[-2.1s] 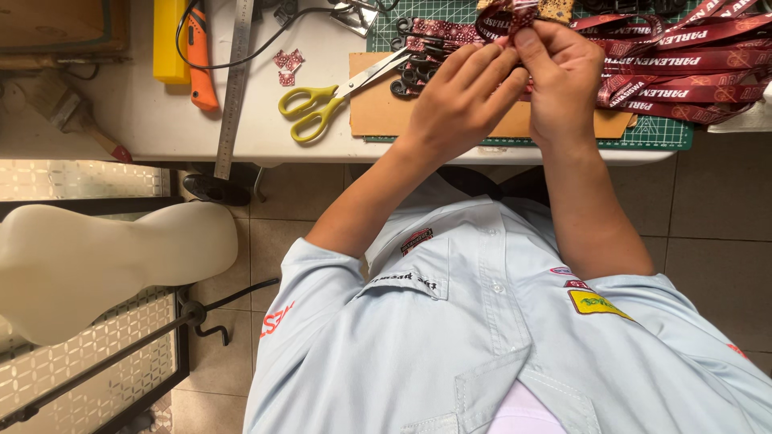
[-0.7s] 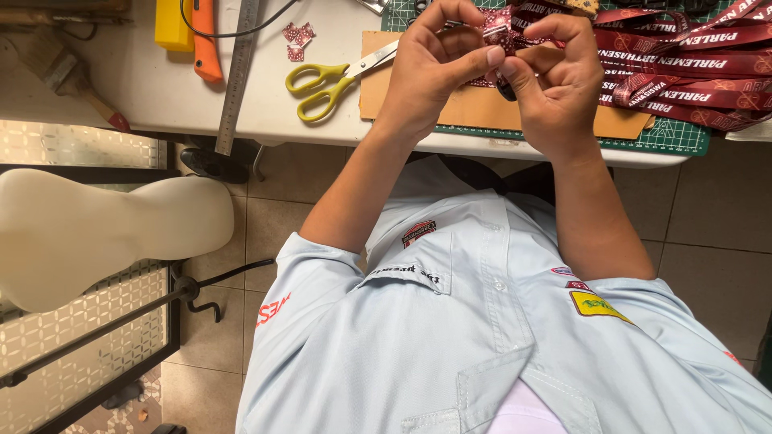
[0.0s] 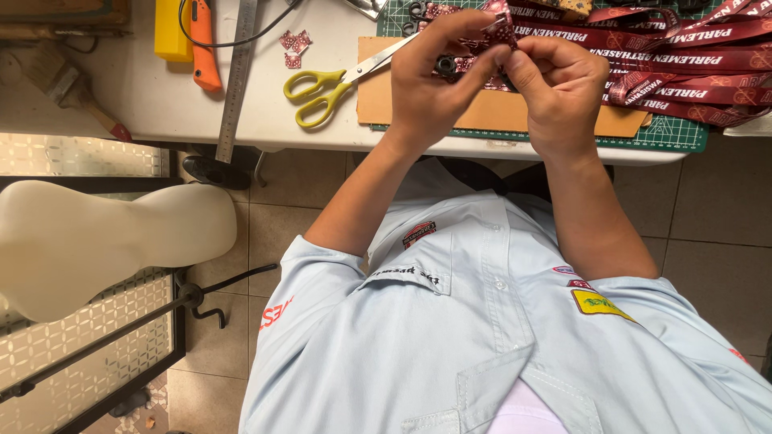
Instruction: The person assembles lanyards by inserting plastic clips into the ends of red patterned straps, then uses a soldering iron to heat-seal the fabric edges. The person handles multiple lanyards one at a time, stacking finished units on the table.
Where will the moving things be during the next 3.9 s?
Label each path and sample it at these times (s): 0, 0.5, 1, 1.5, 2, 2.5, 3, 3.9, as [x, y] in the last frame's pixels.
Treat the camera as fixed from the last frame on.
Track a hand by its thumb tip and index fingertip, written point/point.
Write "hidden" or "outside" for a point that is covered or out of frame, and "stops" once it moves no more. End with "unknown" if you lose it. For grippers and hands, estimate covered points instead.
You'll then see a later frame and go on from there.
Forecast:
red patterned lanyard with black clip: [501, 34] [501, 35] [609, 25] [621, 17] [625, 18] [610, 31] [563, 65] [586, 55]
yellow-handled scissors: [339, 84] [339, 84] [348, 74] [362, 84] [349, 78] [482, 110] [505, 121] [466, 102]
left hand: [501, 53]/[487, 21] [518, 70]/[519, 55] [327, 90]/[312, 63] [337, 116]/[334, 78] [329, 110]/[328, 77] [491, 158]/[471, 121] [484, 166]/[479, 130] [467, 142]/[458, 123]
right hand: [512, 55]/[509, 48] [514, 62]/[514, 52] [618, 28]/[635, 25] [639, 19]/[653, 12] [635, 12]/[646, 12] [619, 45]/[632, 41] [595, 85]/[584, 73] [604, 60]/[600, 52]

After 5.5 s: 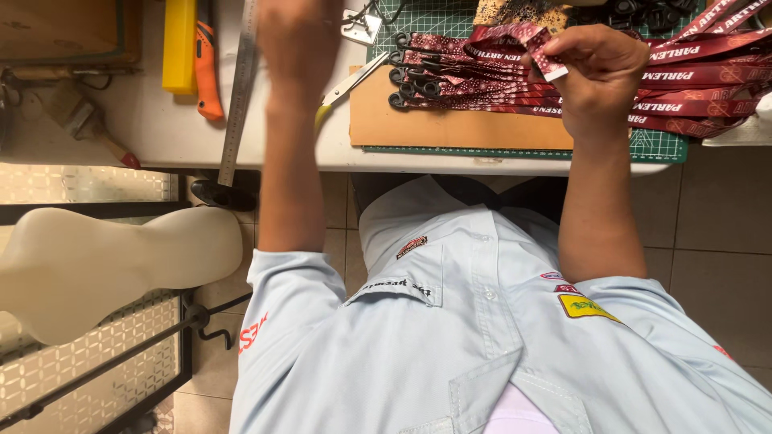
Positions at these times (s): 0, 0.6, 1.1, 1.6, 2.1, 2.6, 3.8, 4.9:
red patterned lanyard with black clip: [537, 46] [561, 59] [553, 65] [547, 68] [545, 71] [547, 71] [550, 69] [560, 61]
blue and black soldering iron: hidden [493, 56] [494, 61] [493, 60] [493, 64] [493, 66] [495, 64] [338, 26]
left hand: outside [461, 86]/[463, 50] [465, 91]/[466, 55] [464, 93]/[465, 59] [464, 95]/[465, 63] [462, 98]/[462, 66] [465, 101]/[461, 69] [330, 38]/[338, 30]
right hand: [544, 51]/[550, 52] [560, 57]/[569, 57] [555, 58]/[563, 61] [556, 59]/[556, 65] [557, 62]/[555, 69] [556, 62]/[558, 66] [562, 58]/[560, 66] [577, 60]/[572, 59]

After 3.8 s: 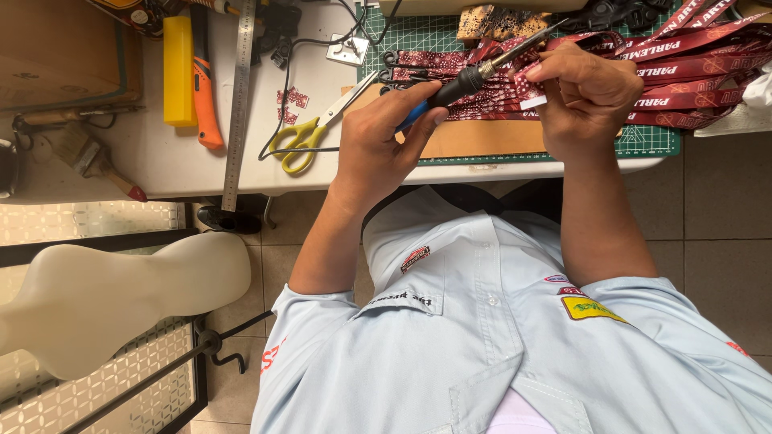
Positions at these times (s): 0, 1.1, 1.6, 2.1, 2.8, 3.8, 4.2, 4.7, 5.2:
red patterned lanyard with black clip: [525, 77] [536, 68] [567, 56] [516, 80] [497, 88] [492, 80] [484, 79] stops
blue and black soldering iron: [464, 81] [313, 58] hidden hidden [293, 47] stops
left hand: [444, 116]/[437, 86] [311, 65]/[319, 57] unknown
right hand: [536, 66]/[534, 75] [553, 66]/[547, 66] [573, 65]/[583, 64] [525, 88]/[533, 85] [516, 93]/[511, 99] [508, 91]/[511, 85] [499, 97]/[543, 28] [490, 96]/[525, 41] [495, 102]/[528, 45]

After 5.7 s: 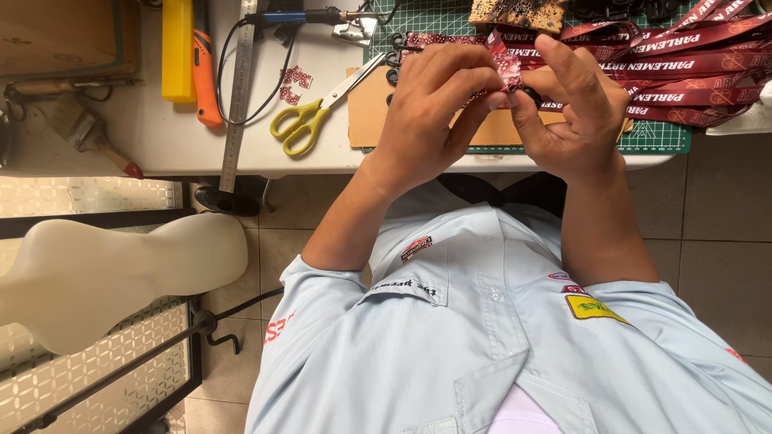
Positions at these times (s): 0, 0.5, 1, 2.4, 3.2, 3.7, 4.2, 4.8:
red patterned lanyard with black clip: [508, 70] [502, 68] [499, 72] [518, 52] [525, 45] stops
blue and black soldering iron: [318, 17] [318, 17] [318, 17] hidden [445, 58] stops
left hand: [498, 98]/[493, 79] [500, 94]/[496, 67] [488, 94]/[491, 52] [293, 14]/[282, 9] [423, 91]/[424, 53] [428, 93]/[429, 56] [430, 93]/[426, 62] [428, 92]/[418, 61]
right hand: [510, 90]/[546, 40] [506, 95]/[541, 43] [511, 93]/[533, 52] [534, 66]/[539, 45] [537, 60]/[544, 36] [537, 58]/[545, 36] [538, 61]/[545, 39] [538, 65]/[545, 43]

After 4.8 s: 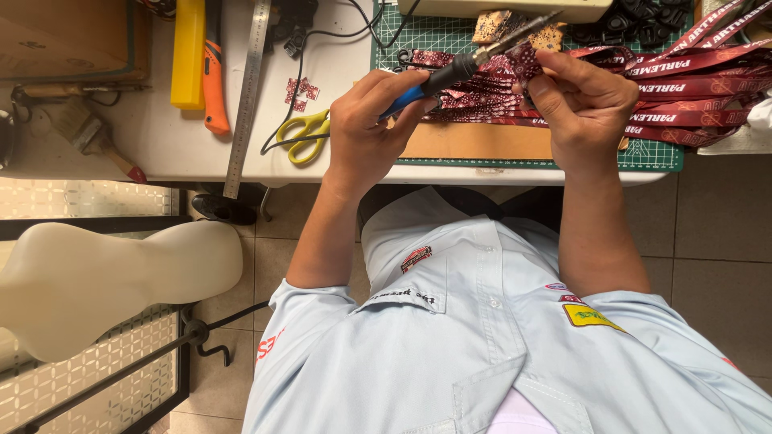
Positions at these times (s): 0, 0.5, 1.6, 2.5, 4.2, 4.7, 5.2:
red patterned lanyard with black clip: [523, 64] [527, 65] [529, 63] [527, 62] [545, 52] [538, 51] [522, 39]
right hand: [536, 80]/[543, 59] [538, 81]/[544, 56] [540, 77]/[546, 59] [537, 75]/[545, 55] [555, 67]/[561, 42] [553, 68]/[554, 46] [534, 59]/[557, 19]

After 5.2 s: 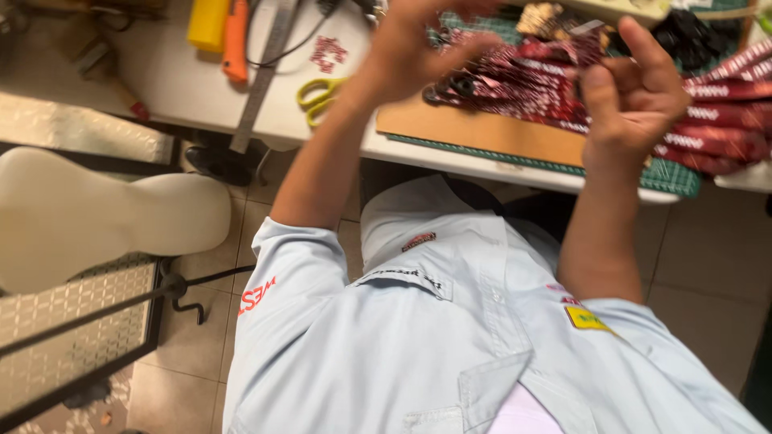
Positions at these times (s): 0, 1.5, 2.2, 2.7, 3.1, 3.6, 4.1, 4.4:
red patterned lanyard with black clip: [586, 51] [573, 95] [572, 98] [553, 120] [550, 120] [567, 110] [565, 103] [569, 96]
left hand: [512, 58]/[505, 20] [557, 106]/[581, 89] [551, 110]/[578, 100] [546, 147]/[570, 115] [553, 144]/[571, 114] [557, 106]/[565, 100] [555, 113]/[569, 94] [558, 103]/[569, 75]
right hand: [594, 72]/[625, 38] [556, 109]/[607, 63] [556, 114]/[600, 64] [560, 132]/[587, 68] [560, 138]/[580, 72] [555, 129]/[576, 104] [568, 111]/[588, 83] [571, 108]/[593, 86]

